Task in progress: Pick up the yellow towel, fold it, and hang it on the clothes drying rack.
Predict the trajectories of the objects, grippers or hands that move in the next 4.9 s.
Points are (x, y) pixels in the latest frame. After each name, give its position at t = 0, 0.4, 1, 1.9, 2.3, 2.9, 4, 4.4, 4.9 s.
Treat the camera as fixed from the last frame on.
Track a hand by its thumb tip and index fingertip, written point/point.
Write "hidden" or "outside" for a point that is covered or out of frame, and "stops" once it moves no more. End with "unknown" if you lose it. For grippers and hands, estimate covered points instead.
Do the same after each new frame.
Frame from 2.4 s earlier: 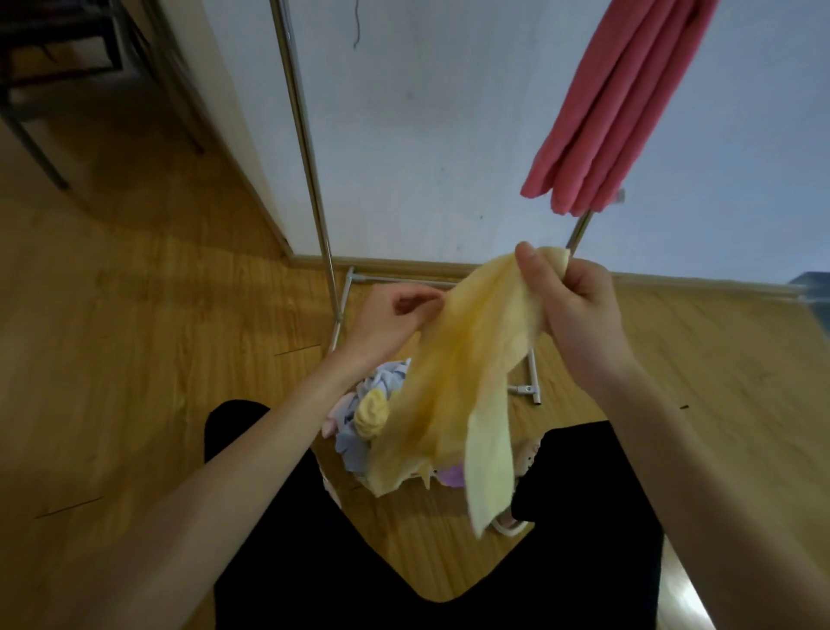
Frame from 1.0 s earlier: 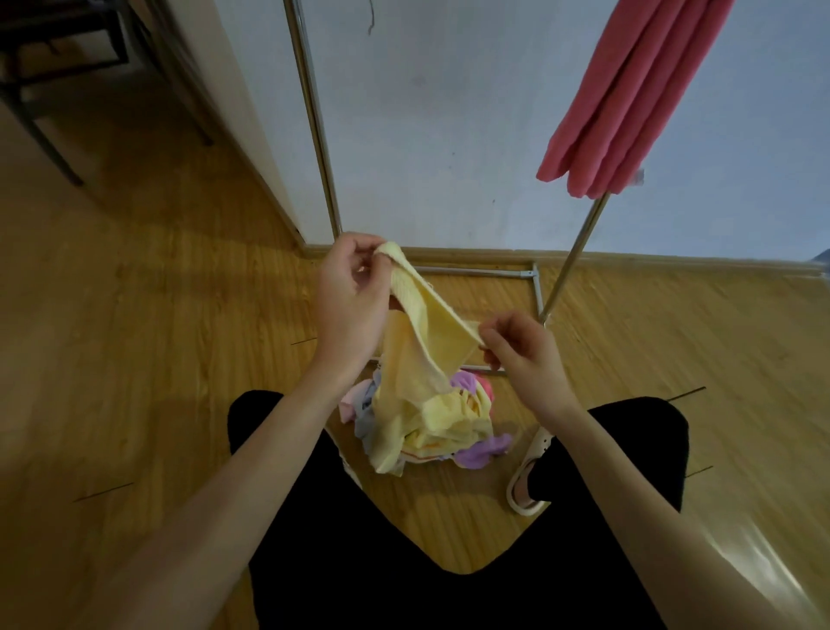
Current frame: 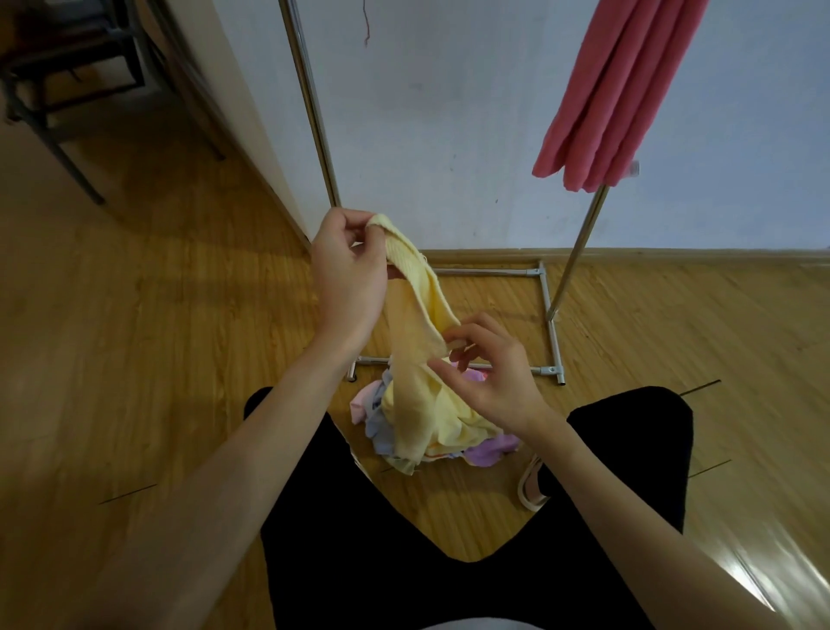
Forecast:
plain yellow towel: (415, 340) (432, 337) (463, 289) (475, 337) (474, 330) (463, 294) (454, 276) (473, 295) (449, 301)
left hand: (375, 221)/(378, 215) (359, 218)/(360, 217) (377, 144)/(378, 119) (456, 261)/(477, 268) (475, 224)/(478, 230) (496, 170)/(486, 170) (458, 312)/(444, 292) (440, 326)/(429, 332) (476, 273)/(472, 275)
right hand: (433, 358)/(440, 343) (500, 282)/(504, 284) (565, 135)/(590, 98) (515, 189)/(499, 179) (519, 187)/(508, 182) (512, 167)/(493, 156) (504, 138)/(498, 132) (606, 204)/(613, 195) (529, 343)/(546, 313)

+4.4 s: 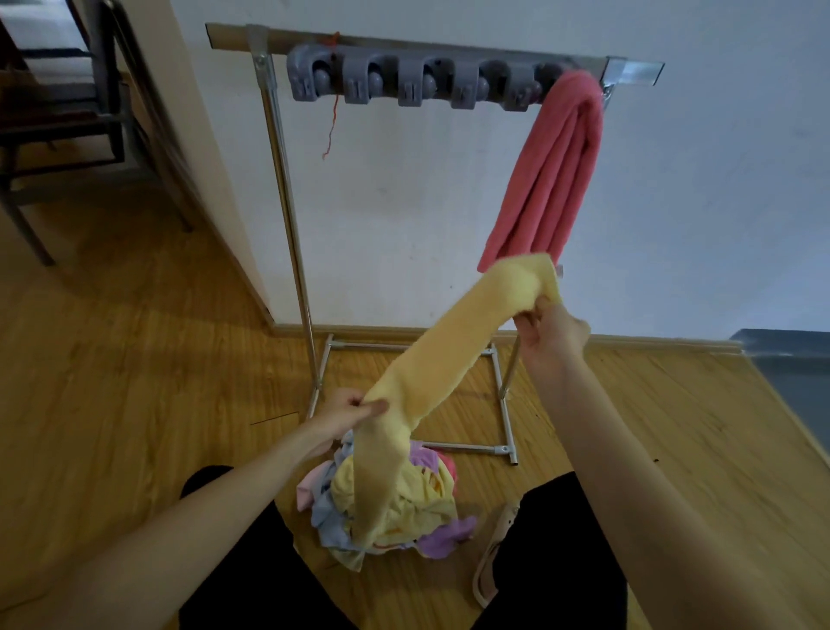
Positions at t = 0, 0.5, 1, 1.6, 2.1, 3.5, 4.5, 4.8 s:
plain yellow towel: (421, 377) (395, 384) (411, 392) (474, 269) (522, 95) (478, 208) (503, 179) (510, 174)
left hand: (391, 405)/(381, 411) (421, 358)/(418, 360) (433, 356)/(429, 360) (440, 263)/(456, 261) (477, 93)/(499, 74) (477, 153)/(503, 118) (416, 221)/(411, 215) (424, 227)/(420, 221)
right hand: (529, 305)/(533, 299) (474, 423)/(489, 395) (454, 383)/(451, 386) (542, 249)/(543, 246) (561, 124)/(551, 93) (523, 170)/(523, 116) (486, 223)/(490, 211) (497, 241)/(491, 229)

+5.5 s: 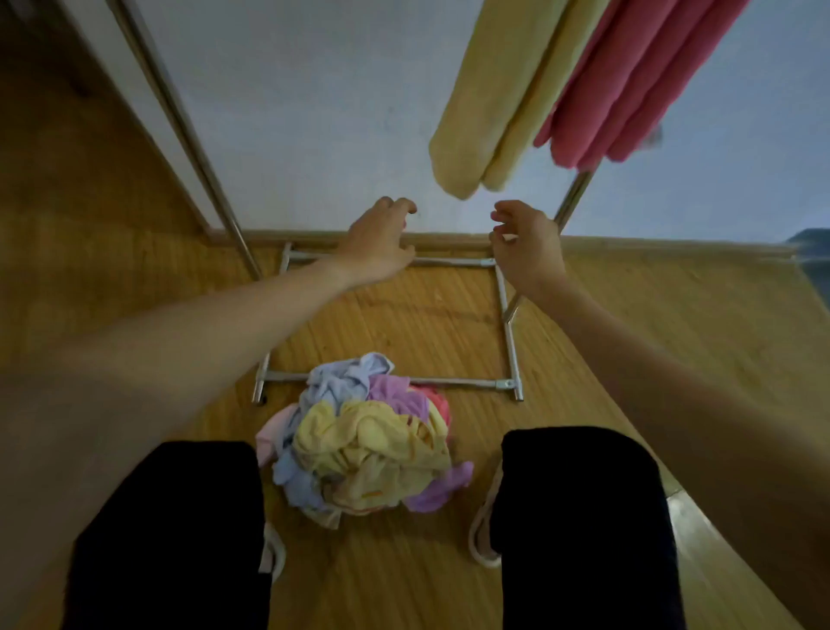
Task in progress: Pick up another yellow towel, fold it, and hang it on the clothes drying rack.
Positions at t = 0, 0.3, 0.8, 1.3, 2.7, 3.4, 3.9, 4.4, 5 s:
yellow towel with red stripes: (370, 452) (370, 452) (350, 446) (347, 438) (393, 621) outside outside outside hidden
left hand: (413, 245)/(413, 209) (347, 369)/(345, 350) (318, 431)/(313, 430) (314, 405)/(310, 413) (363, 508)/(323, 511) (230, 397)/(255, 390) (184, 319)/(210, 299) (237, 331)/(253, 298) outside
right hand: (501, 232)/(496, 210) (422, 399)/(422, 381) (374, 438)/(371, 402) (379, 456)/(375, 440) (488, 388)/(466, 399) (494, 506)/(504, 516) (422, 533)/(408, 519) (306, 611)/(342, 578) (654, 297)/(679, 286)

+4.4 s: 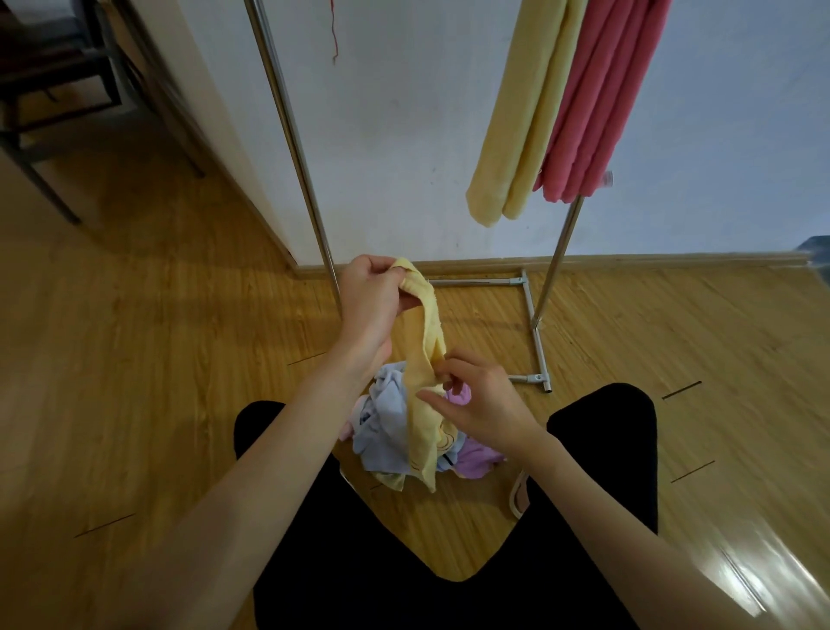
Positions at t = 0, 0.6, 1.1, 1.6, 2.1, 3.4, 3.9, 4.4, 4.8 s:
yellow towel with red stripes: (421, 364) (446, 330) (457, 284) (448, 342) (453, 355) (455, 325) (461, 285) (481, 278) (476, 336)
left hand: (398, 272)/(400, 262) (376, 187)/(376, 184) (384, 150)/(378, 171) (388, 271)/(450, 276) (446, 301)/(447, 300) (485, 191)/(472, 199) (467, 215)/(425, 110) (461, 340)/(458, 340) (456, 315)/(457, 313)
right hand: (421, 391)/(434, 384) (531, 242)/(535, 237) (555, 145)/(562, 120) (514, 208)/(503, 196) (498, 222)/(486, 211) (493, 217)/(489, 182) (504, 141)/(498, 114) (549, 140)/(546, 125) (585, 310)/(588, 299)

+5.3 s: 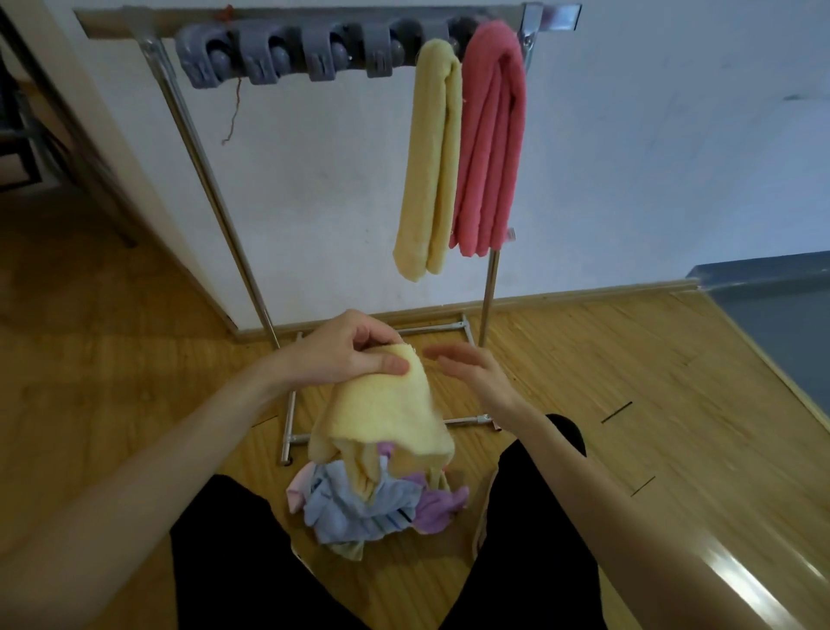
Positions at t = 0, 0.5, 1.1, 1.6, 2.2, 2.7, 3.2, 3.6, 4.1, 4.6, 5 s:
plain yellow towel: (429, 162) (429, 162) (429, 162) (429, 162) (429, 162) (429, 162) (429, 162) (429, 162) (411, 155) (415, 154) (419, 268)
yellow towel with red stripes: (383, 403) (406, 387) (437, 150) outside outside (423, 93) (409, 109) (425, 145) (435, 154) (394, 151) (392, 212)
left hand: (412, 363)/(419, 362) (401, 356)/(402, 360) (398, 178)/(417, 177) (387, 21)/outside (398, 52)/(421, 3) (420, 139)/(422, 77) (368, 169)/(359, 169) (451, 223)/(439, 200) (395, 205)/(384, 203) (387, 213)/(376, 205) (405, 279)/(394, 256)
right hand: (440, 364)/(425, 354) (440, 347)/(443, 358) (493, 179)/(472, 195) (502, 36)/outside (455, 74)/(452, 41) (464, 138)/(461, 87) (453, 188)/(465, 176) (474, 199)/(477, 198) (460, 220)/(463, 216) (437, 222)/(431, 206) (433, 277)/(430, 260)

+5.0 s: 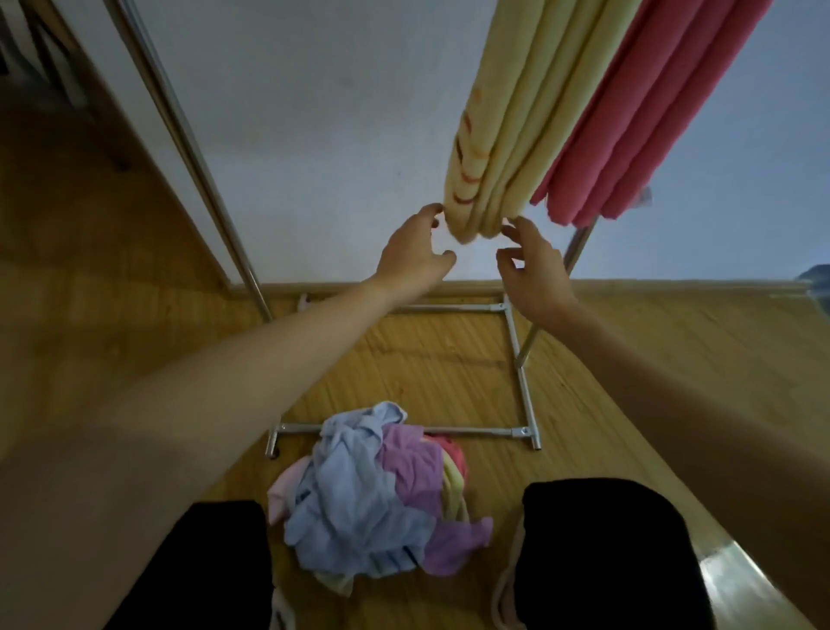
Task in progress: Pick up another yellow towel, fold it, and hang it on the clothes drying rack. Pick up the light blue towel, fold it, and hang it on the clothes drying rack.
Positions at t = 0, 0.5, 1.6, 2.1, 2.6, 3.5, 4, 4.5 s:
light blue striped towel: (350, 513) (350, 513) (365, 516) (357, 526) outside outside outside outside
left hand: (458, 249)/(443, 209) (355, 447)/(355, 435) (341, 475)/(343, 474) (347, 528)/(353, 505) (363, 509)/(334, 535) (184, 456)/(224, 446) (152, 428)/(180, 414) (193, 441)/(184, 436)
right hand: (505, 251)/(503, 221) (426, 490)/(425, 467) (409, 504)/(421, 512) (394, 457)/(394, 465) (383, 422)/(371, 432) (431, 554)/(416, 541) (427, 572)/(423, 577) (283, 611)/(372, 564)

